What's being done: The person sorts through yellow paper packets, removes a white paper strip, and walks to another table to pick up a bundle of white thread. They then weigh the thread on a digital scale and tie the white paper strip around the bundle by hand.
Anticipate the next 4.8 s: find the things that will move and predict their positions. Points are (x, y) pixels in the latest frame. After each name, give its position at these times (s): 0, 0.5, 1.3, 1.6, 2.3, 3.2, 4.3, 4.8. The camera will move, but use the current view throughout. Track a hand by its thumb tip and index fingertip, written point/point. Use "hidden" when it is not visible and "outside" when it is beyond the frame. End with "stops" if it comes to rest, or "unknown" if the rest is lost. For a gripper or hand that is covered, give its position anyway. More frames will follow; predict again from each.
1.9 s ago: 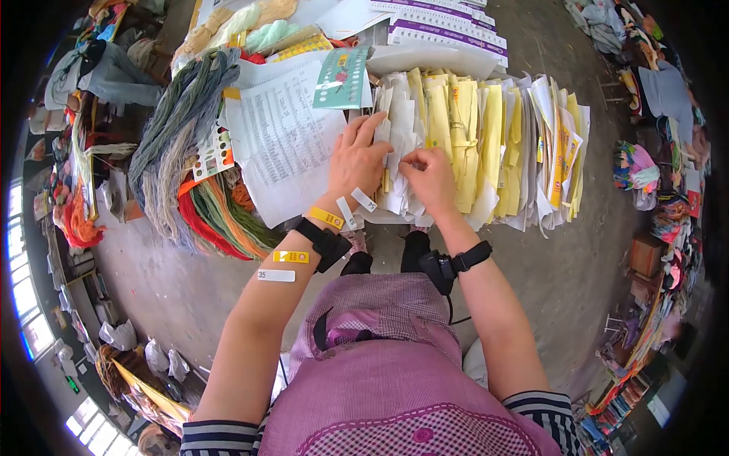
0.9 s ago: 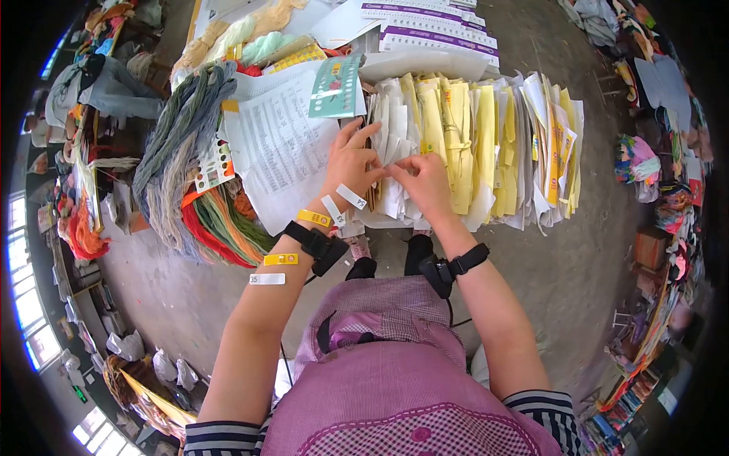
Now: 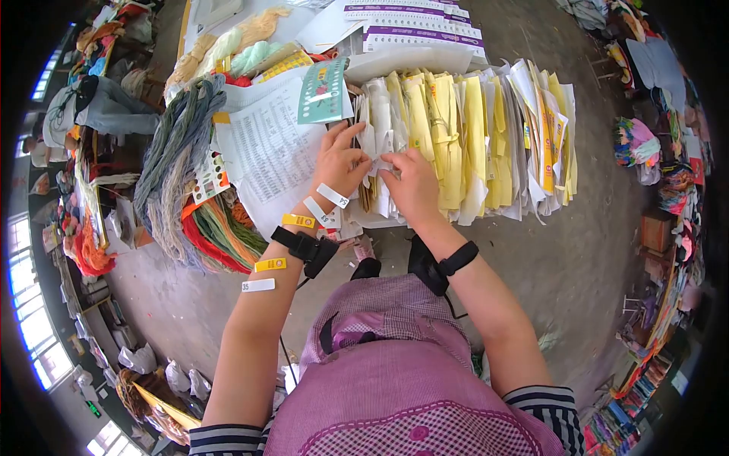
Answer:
printed paper sheets with yellow tape corner: (269, 152) (269, 152) (269, 152) (269, 152) (269, 152) (269, 152) (271, 163) (170, 310)
small white label strip: (384, 164) (370, 167) (348, 171) (350, 171) (359, 174) (357, 173) (245, 181) (166, 319)
white label strip marked 54: (333, 195) (333, 195) (331, 194) (336, 194) (347, 197) (344, 198) (254, 201) (179, 334)
white numbered label strip: (317, 211) (316, 211) (316, 210) (318, 210) (331, 214) (327, 213) (256, 221) (189, 346)
yellow label strip: (298, 221) (299, 220) (298, 220) (300, 220) (313, 222) (309, 220) (250, 236) (194, 358)
yellow label strip: (270, 264) (269, 264) (269, 264) (272, 264) (281, 264) (278, 263) (250, 273) (211, 384)
white label strip marked 35: (259, 285) (256, 284) (257, 285) (260, 284) (268, 283) (266, 281) (251, 290) (219, 395)
left hand: (367, 165)/(365, 161) (364, 171)/(364, 169) (364, 170)/(364, 164) (364, 166)/(363, 166) (368, 169)/(366, 170) (361, 168)/(357, 168) (256, 177)/(242, 173) (167, 313)/(165, 305)
right hand: (383, 173)/(386, 160) (380, 169)/(385, 166) (375, 178)/(371, 166) (374, 172)/(377, 162) (377, 176)/(383, 175) (373, 176)/(376, 173) (398, 216)/(399, 205) (290, 223)/(291, 218)

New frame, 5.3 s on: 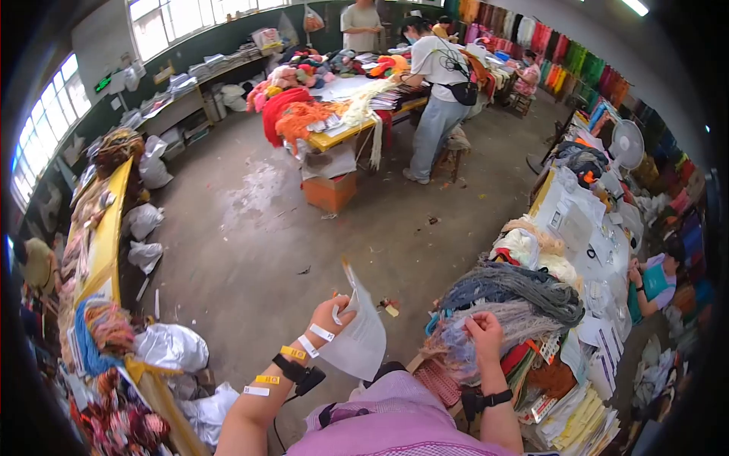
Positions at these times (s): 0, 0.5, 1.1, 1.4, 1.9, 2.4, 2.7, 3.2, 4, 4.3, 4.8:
printed paper sheets with yellow tape corner: (358, 333) (356, 214) (440, 150) (485, 156) (523, 166) (528, 177) (529, 180) (519, 168) (522, 178) (521, 179) (540, 173)
small white label strip: hidden (461, 225) (504, 206) (511, 210) (519, 215) (525, 220) (527, 216) (532, 211) stops
small white label strip: (336, 313) (346, 199) (438, 139) (478, 144) (517, 155) (527, 169) (529, 173) (536, 166) (529, 211) stops
white label strip marked 54: (321, 333) (332, 209) (427, 135) (469, 138) (511, 147) (521, 161) (523, 165) (525, 166) (522, 165) (521, 165) (540, 152)
white numbered label strip: (308, 345) (320, 214) (418, 131) (463, 132) (507, 140) (518, 153) (520, 157) (523, 158) (519, 157) (518, 157) (536, 147)
yellow label strip: (294, 352) (314, 198) (422, 114) (470, 118) (517, 129) (527, 142) (529, 146) (531, 147) (528, 147) (526, 146) (541, 138)
yellow label strip: (268, 378) (278, 234) (411, 160) (452, 141) (493, 122) (508, 132) (510, 136) (513, 137) (509, 136) (507, 135) (524, 131)
white label strip marked 35: (256, 391) (267, 240) hidden hidden hidden (506, 125) (508, 130) (511, 130) (507, 129) (505, 128) (521, 124)
left hand: (354, 315)/(351, 309) (357, 202)/(356, 199) (444, 146)/(444, 146) (483, 151)/(483, 151) (519, 161)/(521, 163) (527, 175)/(529, 176) (529, 178)/(530, 181) (525, 178)/(527, 183) (524, 179)/(524, 182) (523, 179)/(524, 183) (545, 171)/(547, 176)
right hand: (468, 320)/(473, 318) (468, 223)/(470, 224) (508, 209)/(508, 212) (530, 205)/(531, 208) (524, 229)/(524, 232) (528, 222)/(529, 227) (536, 187)/(540, 190) (534, 171)/(536, 170) (530, 215)/(529, 219) (534, 216)/(536, 220) (559, 253)/(571, 253)

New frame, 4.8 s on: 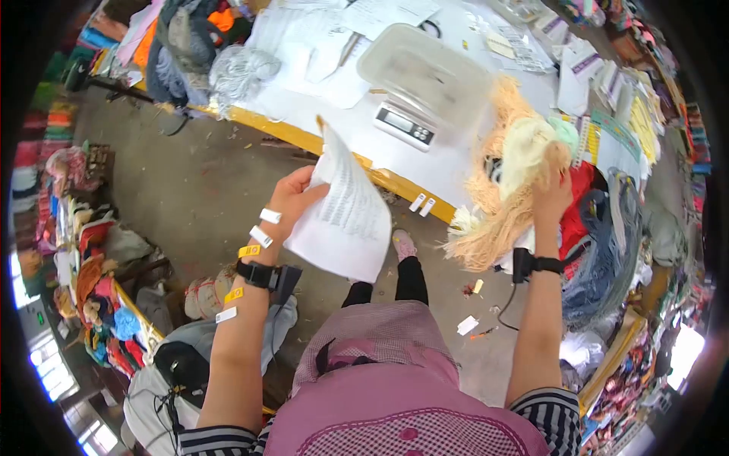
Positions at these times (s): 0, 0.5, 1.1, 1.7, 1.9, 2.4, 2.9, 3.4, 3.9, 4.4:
printed paper sheets with yellow tape corner: (344, 210) (357, 190) (324, 218) (336, 212) (329, 216) (337, 228) (299, 242) (322, 247) (308, 211) (311, 207)
white label strip marked 54: (270, 215) (321, 236) (402, 198) stops
white numbered label strip: (261, 236) (306, 257) (289, 264) (318, 253) (374, 201) (384, 196) (393, 191) stops
yellow label strip: (249, 251) (286, 269) (274, 277) (298, 269) (296, 276) (309, 271) (317, 248) (387, 190) stops
yellow label strip: (233, 294) (260, 311) (257, 317) (277, 308) (275, 313) (287, 308) (296, 299) (261, 323) (273, 293) (366, 197)
white label strip marked 35: (226, 315) (249, 328) (249, 335) (268, 325) (266, 330) (278, 325) (287, 315) (254, 340) (281, 307) (261, 324)
left hand: (328, 189)/(332, 176) (336, 208)/(334, 206) (315, 224)/(315, 219) (320, 220)/(321, 219) (316, 233)/(317, 228) (327, 236)/(328, 233) (327, 235)/(328, 235) (311, 242)/(311, 236) (305, 228)/(304, 224) (298, 232)/(297, 228)
right hand: (547, 181)/(557, 162) (334, 238)/(345, 242) (406, 194)/(409, 185) (327, 252)/(331, 260) (380, 196)/(382, 191) (358, 213)/(368, 207) (326, 250)/(332, 249) (390, 179)/(398, 167) (281, 290)/(288, 292) (372, 192)/(377, 182)

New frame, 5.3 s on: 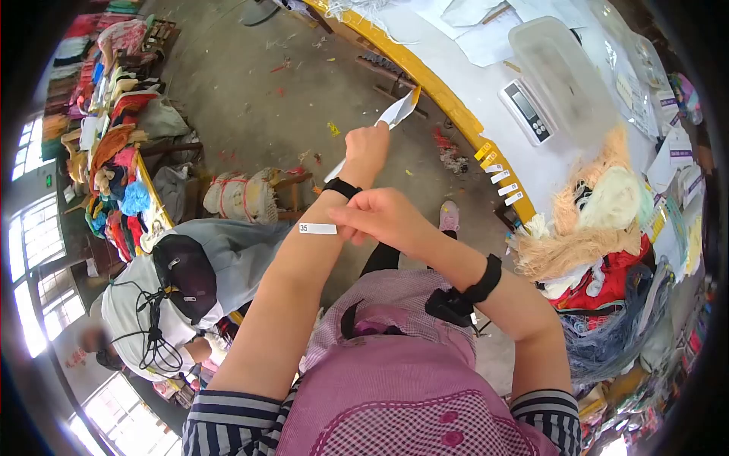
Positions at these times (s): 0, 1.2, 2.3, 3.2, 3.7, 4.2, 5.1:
printed paper sheets with yellow tape corner: (387, 121) (366, 108) (399, 68) (452, 25) (474, 30) stops
white thread bundle: (355, 7) (355, 7) (355, 7) (355, 7) (355, 7) outside (336, 34)
digital scale: (529, 112) (529, 112) (529, 112) (530, 114) (552, 133) (558, 139) (556, 147)
translucent plastic tub: (564, 80) (564, 80) (564, 80) (562, 76) (572, 88) (575, 90) (571, 96)
white label strip marked 35: (318, 228) (477, 136) hidden (475, 134) stops
left hand: (376, 144)/(376, 135) (343, 122)/(341, 117) (366, 73)/(378, 43) (420, 12)/(426, 7) (425, 10)/(421, 0) outside (280, 17)/(292, 18)
right hand: (333, 217)/(340, 230) (473, 137)/(469, 141) (450, 101)/(437, 94) (495, 86)/(496, 70) (525, 120)/(523, 103) (530, 132)/(526, 111) (530, 143)/(527, 120)

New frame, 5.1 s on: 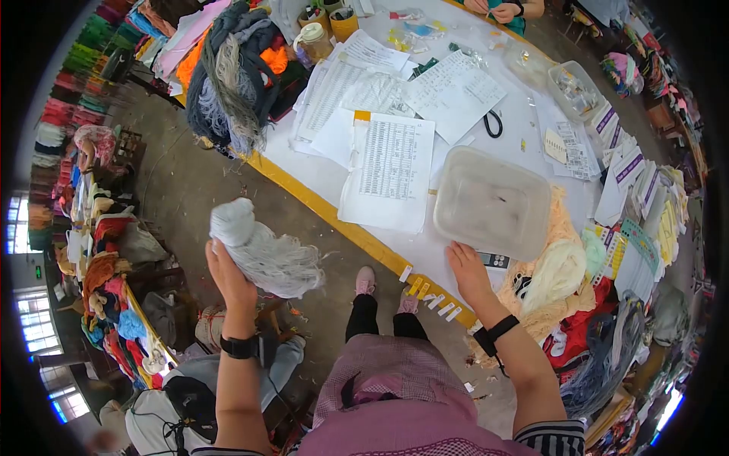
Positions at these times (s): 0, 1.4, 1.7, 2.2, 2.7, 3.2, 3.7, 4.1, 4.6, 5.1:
white thread bundle: (262, 251) (255, 425) (268, 451) outside outside outside outside outside (212, 455) outside
left hand: (216, 240)/(226, 233) (238, 443)/(217, 420) outside outside outside outside outside outside/(131, 445) outside unknown
right hand: (456, 268)/(450, 249) outside/(277, 454) outside outside outside outside outside outside outside outside

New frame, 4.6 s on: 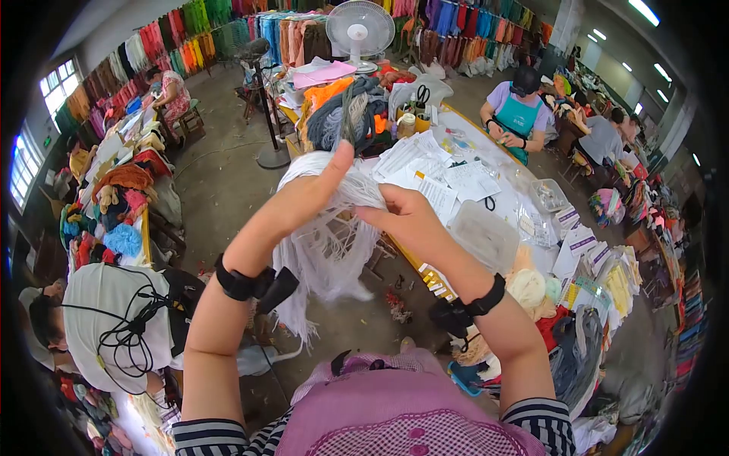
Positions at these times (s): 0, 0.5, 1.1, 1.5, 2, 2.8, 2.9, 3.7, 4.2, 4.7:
white thread bundle: (328, 222) (352, 227) (340, 222) (348, 237) (353, 230) (448, 199) (454, 198) (597, 205) (561, 170) (526, 177)
left hand: (345, 149)/(352, 185) (331, 150)/(360, 173) (328, 142)/(367, 173) (356, 214)/(359, 200) (319, 188)/(333, 192) (250, 195)/(241, 208) (251, 195)/(242, 208) (278, 257)/(270, 262) (279, 281)/(270, 285) (299, 272)/(299, 280)
right hand: (359, 216)/(357, 201) (349, 228)/(347, 212) (361, 211)/(351, 201) (363, 217)/(356, 213) (371, 207)/(360, 214) (596, 153)/(604, 159) (613, 148)/(621, 157) (633, 151)/(635, 157) (615, 118)/(614, 123) (558, 134)/(558, 137)

